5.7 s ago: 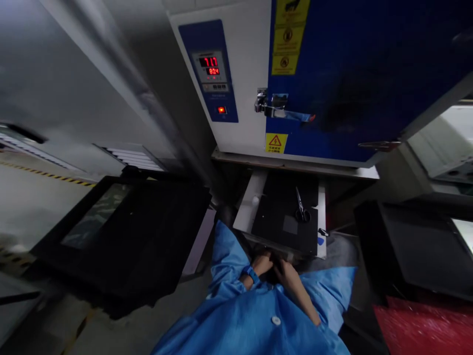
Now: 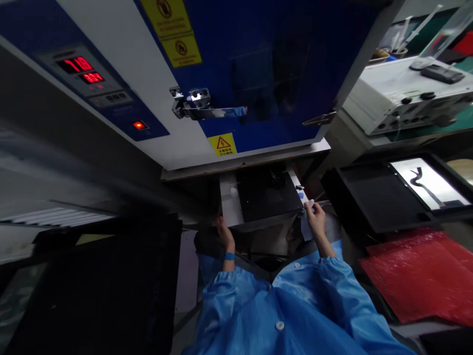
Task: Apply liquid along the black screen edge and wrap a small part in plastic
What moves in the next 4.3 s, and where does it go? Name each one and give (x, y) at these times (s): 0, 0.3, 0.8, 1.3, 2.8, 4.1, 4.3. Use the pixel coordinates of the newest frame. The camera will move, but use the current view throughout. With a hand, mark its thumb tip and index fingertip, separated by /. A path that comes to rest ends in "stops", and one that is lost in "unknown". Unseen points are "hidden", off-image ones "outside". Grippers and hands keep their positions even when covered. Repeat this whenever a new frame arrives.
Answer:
white sliding tray with black mat: (262, 197) (261, 199) (263, 207) (268, 212) (262, 207) stops
white fabric glove: (307, 221) (309, 223) (314, 246) (320, 255) (211, 287) (206, 289) (211, 296)
left hand: (224, 220)/(222, 214) (223, 218)/(224, 214) (219, 231)/(223, 222) (221, 238)/(220, 237) (214, 277)/(213, 266) (203, 310)/(201, 296) (204, 305)/(202, 297)
right hand: (305, 201)/(304, 207) (305, 202)/(305, 210) (311, 229)/(309, 234) (321, 239)/(323, 242) (211, 296)/(220, 294) (206, 311)/(199, 309) (216, 307)/(215, 306)

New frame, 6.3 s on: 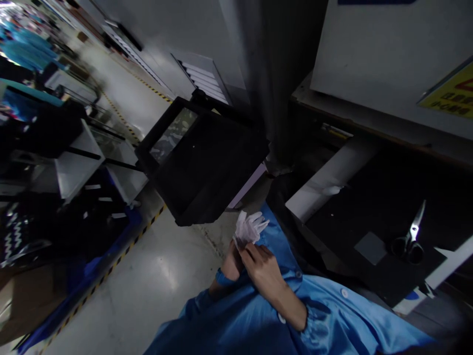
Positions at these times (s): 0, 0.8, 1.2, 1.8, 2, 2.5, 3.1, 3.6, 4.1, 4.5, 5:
white fabric glove: (249, 229) (246, 224) (252, 221) (263, 223) (265, 225) (272, 232) (276, 235) (286, 245) (287, 256) (288, 256) (292, 231)
right hand: (241, 253)/(237, 256) (240, 252)/(234, 253) (246, 250)/(241, 252) (254, 255)/(252, 257) (258, 253)/(260, 256) (284, 238)/(279, 235) (300, 242)/(288, 237) (302, 241)/(296, 240) (307, 239)/(302, 244) (310, 240)/(308, 234) (265, 263)/(273, 261)

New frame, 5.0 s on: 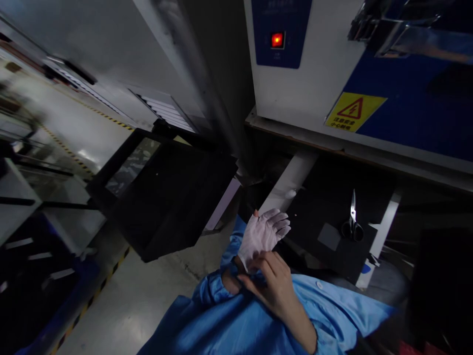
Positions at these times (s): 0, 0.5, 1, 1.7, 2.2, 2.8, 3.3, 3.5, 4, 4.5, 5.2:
white fabric glove: (262, 236) (258, 230) (262, 235) (264, 240) (262, 242) (261, 244) (264, 246) (266, 248) (276, 248) (315, 229) hidden
left hand: (257, 204)/(276, 211) (255, 198)/(268, 207) (276, 217)/(284, 218) (289, 232)/(292, 226) (288, 235)/(290, 225) (288, 238)/(291, 229) (288, 239)/(293, 234) (291, 244)/(295, 232) (308, 246)/(312, 235) (363, 227)/(357, 224) unknown
right hand: (241, 273)/(249, 270) (248, 263)/(249, 267) (264, 246)/(264, 236) (270, 243)/(266, 241) (273, 242)/(268, 245) (275, 244)/(268, 246) (278, 248)/(272, 249) (276, 255)/(271, 250) (286, 257)/(280, 252) (340, 229)/(323, 237) unknown

